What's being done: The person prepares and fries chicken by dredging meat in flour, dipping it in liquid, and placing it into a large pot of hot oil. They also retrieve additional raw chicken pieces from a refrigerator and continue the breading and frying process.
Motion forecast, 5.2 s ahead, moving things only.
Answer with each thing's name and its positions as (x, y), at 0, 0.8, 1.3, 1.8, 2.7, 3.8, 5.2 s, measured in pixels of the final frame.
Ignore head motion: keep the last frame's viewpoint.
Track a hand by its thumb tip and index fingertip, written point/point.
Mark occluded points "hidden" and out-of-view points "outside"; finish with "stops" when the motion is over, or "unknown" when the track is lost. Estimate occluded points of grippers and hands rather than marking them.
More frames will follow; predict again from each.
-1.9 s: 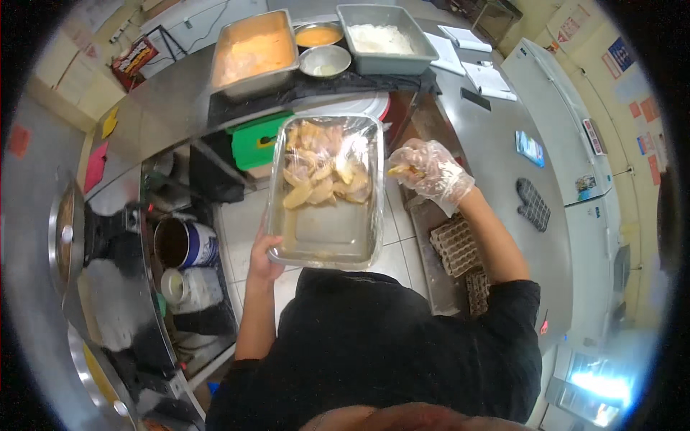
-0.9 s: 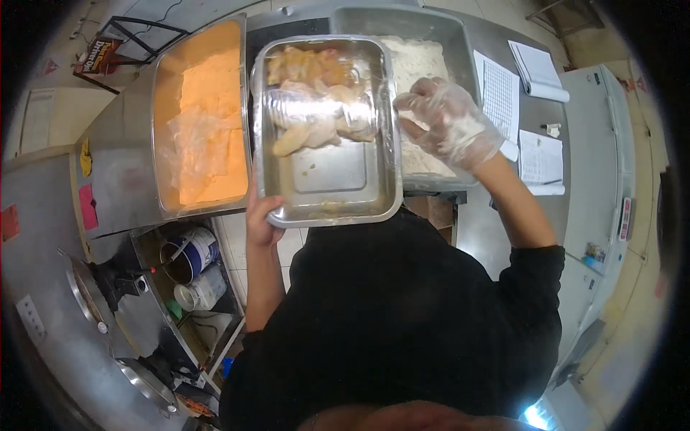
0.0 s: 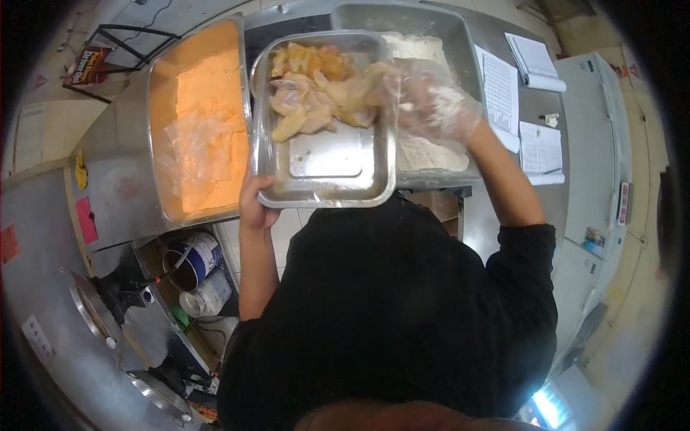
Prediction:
plastic-wrapped metal tray of raw chicken: (323, 119) (438, 108) (475, 391) outside outside (577, 406) (590, 424)
glass refrigerator door: (555, 403) (555, 403) (555, 403) (555, 403) (555, 403) (572, 421) outside
left hand: (268, 181)/(265, 145) (357, 151)/(359, 106) (438, 357)/(458, 334) outside outside (573, 394)/(574, 388) (595, 414)/(595, 410)
right hand: (397, 107)/(385, 92) (449, 163)/(461, 158) (423, 401)/(425, 395) outside outside (577, 404)/(580, 403) outside

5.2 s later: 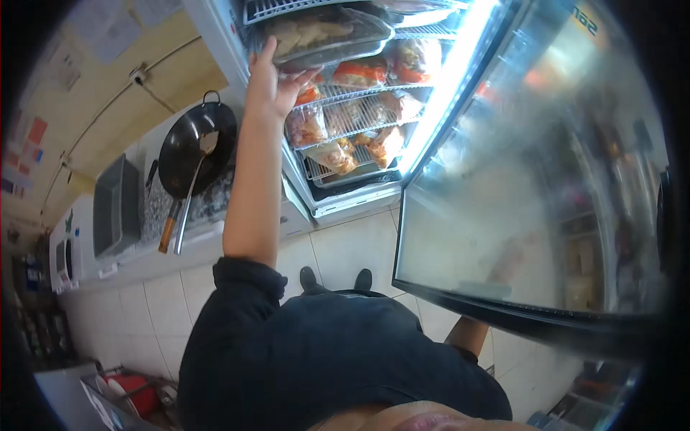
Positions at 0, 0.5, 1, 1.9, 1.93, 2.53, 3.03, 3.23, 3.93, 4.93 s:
plastic-wrapped metal tray of raw chicken: (321, 38) outside hidden hidden hidden hidden hidden hidden hidden hidden
glass refrigerator door: (523, 189) (499, 152) (384, 169) (384, 169) (384, 169) (384, 169) (384, 169) (384, 169) hidden hidden
left hand: (277, 48)/(283, 50) (264, 157)/(268, 134) outside outside outside outside outside unknown
right hand: (517, 235)/(515, 228) (487, 192)/(485, 188) (349, 298)/(357, 296) outside outside outside outside outside outside outside

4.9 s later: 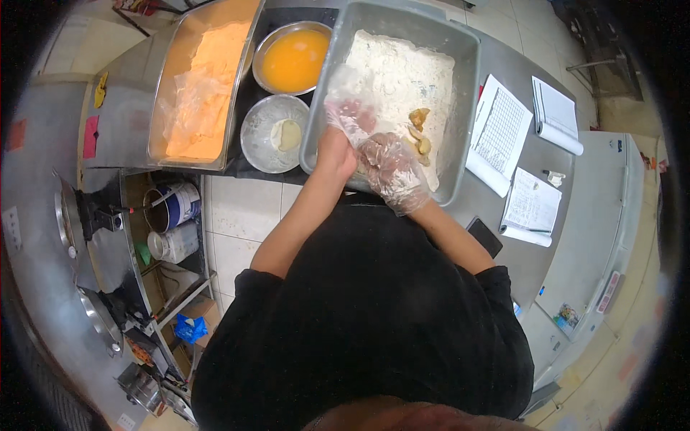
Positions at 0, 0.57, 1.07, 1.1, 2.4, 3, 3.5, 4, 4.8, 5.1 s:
small chicken pieces: (419, 134) (419, 134) (419, 134) (419, 134) (390, 167) (396, 149) (382, 146) (380, 147) (380, 137) (380, 120)
left hand: (347, 111)/(352, 102) (366, 116)/(367, 105) (345, 46)/(384, 52) (345, 45)/(384, 51) (390, 147)/(378, 135) (395, 127)/(390, 117) (386, 140)/(379, 130) (362, 153)/(364, 127) (377, 131)/(359, 116) (366, 118)/(358, 101)
right hand: (367, 157)/(366, 151) (382, 112)/(381, 102) (388, 112)/(393, 104) (385, 110)/(390, 103) (384, 145)/(389, 138) (403, 157)/(412, 141) (383, 152)/(402, 150) (387, 162)/(397, 142) (395, 135)/(401, 134) (404, 109)/(397, 103)

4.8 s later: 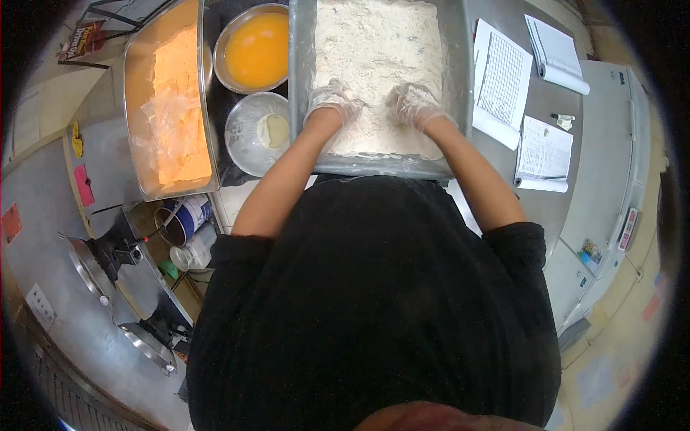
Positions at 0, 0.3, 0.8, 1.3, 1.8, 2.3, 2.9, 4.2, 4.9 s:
small chicken pieces: (372, 108) (367, 92) (377, 93) (368, 92) (371, 89) (370, 86) (371, 79) (379, 92) (373, 83)
left hand: (367, 103)/(344, 89) (352, 92)/(338, 74) (361, 77)/(353, 72) (346, 73)/(340, 68) (349, 75)/(342, 72) (351, 72)/(341, 68) (354, 66)/(346, 59) (355, 60)/(349, 53) (355, 77)/(348, 69)
right hand: (388, 103)/(394, 100) (392, 76)/(382, 71) (409, 95)/(408, 91) (396, 96)/(406, 98) (407, 91)/(409, 89) (403, 98)/(396, 92) (395, 95)/(399, 87) (402, 116)/(406, 112) (394, 84)/(404, 78)

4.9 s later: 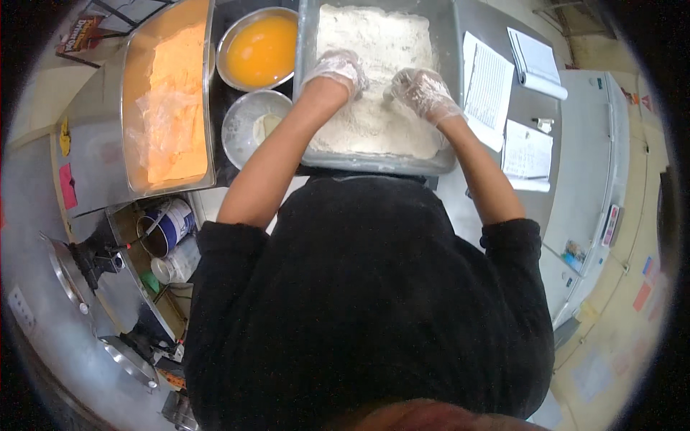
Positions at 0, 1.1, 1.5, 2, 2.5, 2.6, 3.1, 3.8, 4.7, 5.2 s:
small chicken pieces: (375, 86) (274, 48) (280, 54) (274, 46) (258, 34) (258, 26) (255, 23) (258, 41) (377, 88) (372, 93)
left hand: (360, 78)/(353, 71) (263, 40)/(263, 41) (260, 56)/(262, 58) (255, 48)/(255, 49) (243, 45)/(240, 32) (239, 36)/(234, 33) (244, 39)/(239, 28) (248, 48)/(241, 36) (358, 78)/(356, 67) (340, 86)/(355, 104)
right hand: (394, 89)/(403, 84) (282, 50)/(282, 40) (301, 47)/(297, 34) (283, 44)/(287, 32) (277, 33)/(277, 23) (276, 29)/(274, 18) (256, 30)/(267, 21) (263, 44)/(271, 33) (408, 82)/(408, 65) (400, 111)/(397, 98)

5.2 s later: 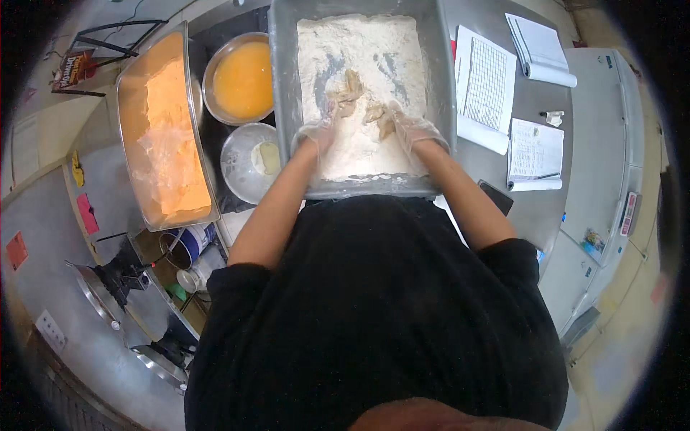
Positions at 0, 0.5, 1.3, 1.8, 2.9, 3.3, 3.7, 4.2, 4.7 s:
small chicken pieces: (364, 106) (361, 109) (368, 127) (365, 137) (365, 124) (368, 132) (362, 139) (369, 138) (372, 127)
left hand: (329, 105)/(349, 119) (330, 68)/(339, 78) (360, 134)/(360, 120) (348, 147)/(344, 134) (349, 127)/(340, 127) (349, 135)/(339, 130) (358, 160)/(355, 127) (362, 147)/(354, 141) (347, 126)/(342, 133)
right hand: (397, 121)/(393, 106) (397, 114)/(400, 100) (381, 141)/(373, 120) (373, 145)/(386, 124) (373, 131)/(380, 124) (392, 137)/(391, 124) (363, 155)/(368, 125) (376, 139)/(379, 139) (394, 146)/(395, 132)

